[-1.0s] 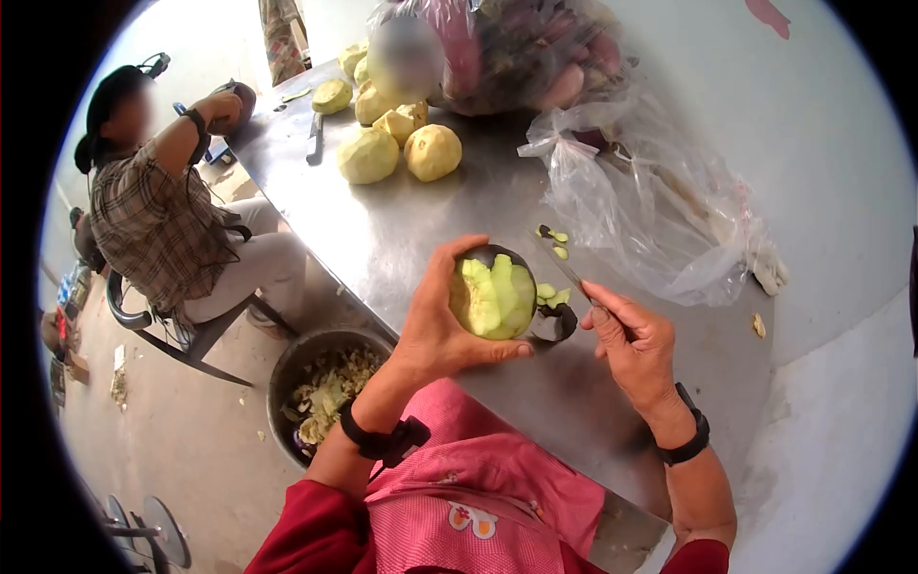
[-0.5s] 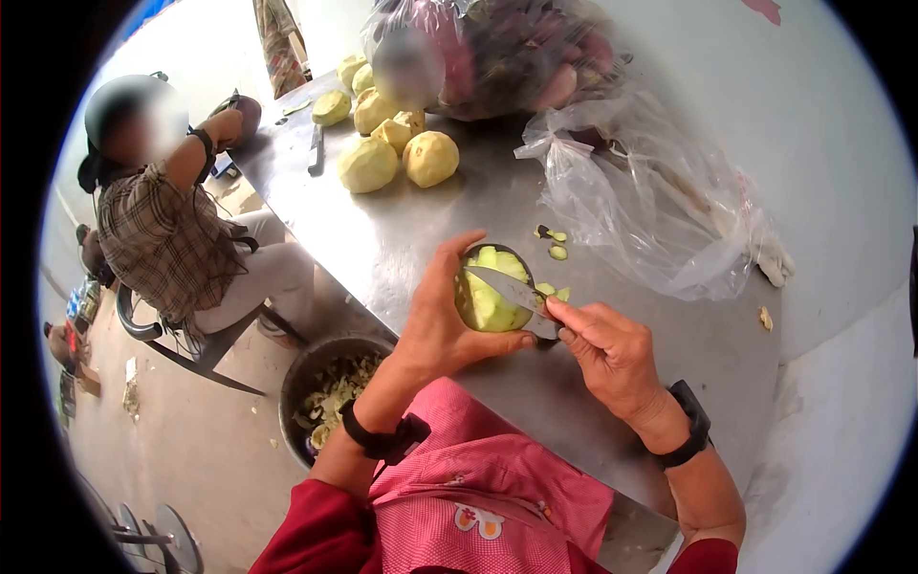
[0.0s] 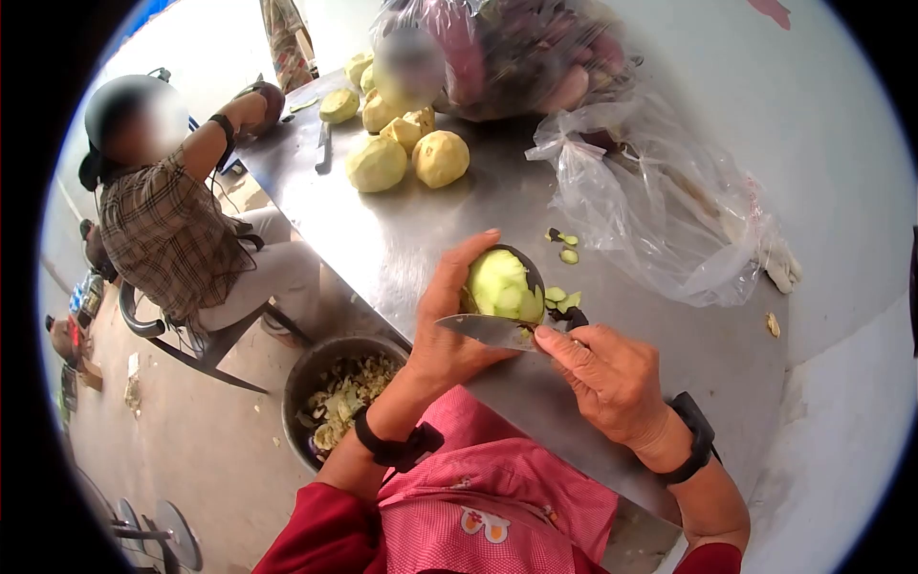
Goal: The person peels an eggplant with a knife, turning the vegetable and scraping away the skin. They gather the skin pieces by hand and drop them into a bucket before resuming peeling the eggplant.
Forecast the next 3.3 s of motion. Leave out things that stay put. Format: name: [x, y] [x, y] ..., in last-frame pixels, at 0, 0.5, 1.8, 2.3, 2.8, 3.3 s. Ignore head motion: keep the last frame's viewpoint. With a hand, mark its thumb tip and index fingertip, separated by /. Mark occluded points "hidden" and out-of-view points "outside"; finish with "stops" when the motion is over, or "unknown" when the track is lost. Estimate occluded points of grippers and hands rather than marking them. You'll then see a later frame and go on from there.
pointed peeling knife: [502, 333] [500, 340] [507, 321] [590, 250] [549, 287] [549, 288]
left hand: [529, 333]/[487, 236] [526, 343]/[491, 237] [531, 337]/[492, 241] [546, 319]/[483, 225] [535, 298]/[503, 237] [534, 295]/[506, 240]
right hand: [561, 357]/[541, 328] [563, 361]/[534, 331] [569, 349]/[547, 319] [612, 289]/[600, 258] [571, 326]/[571, 290] [576, 326]/[572, 293]

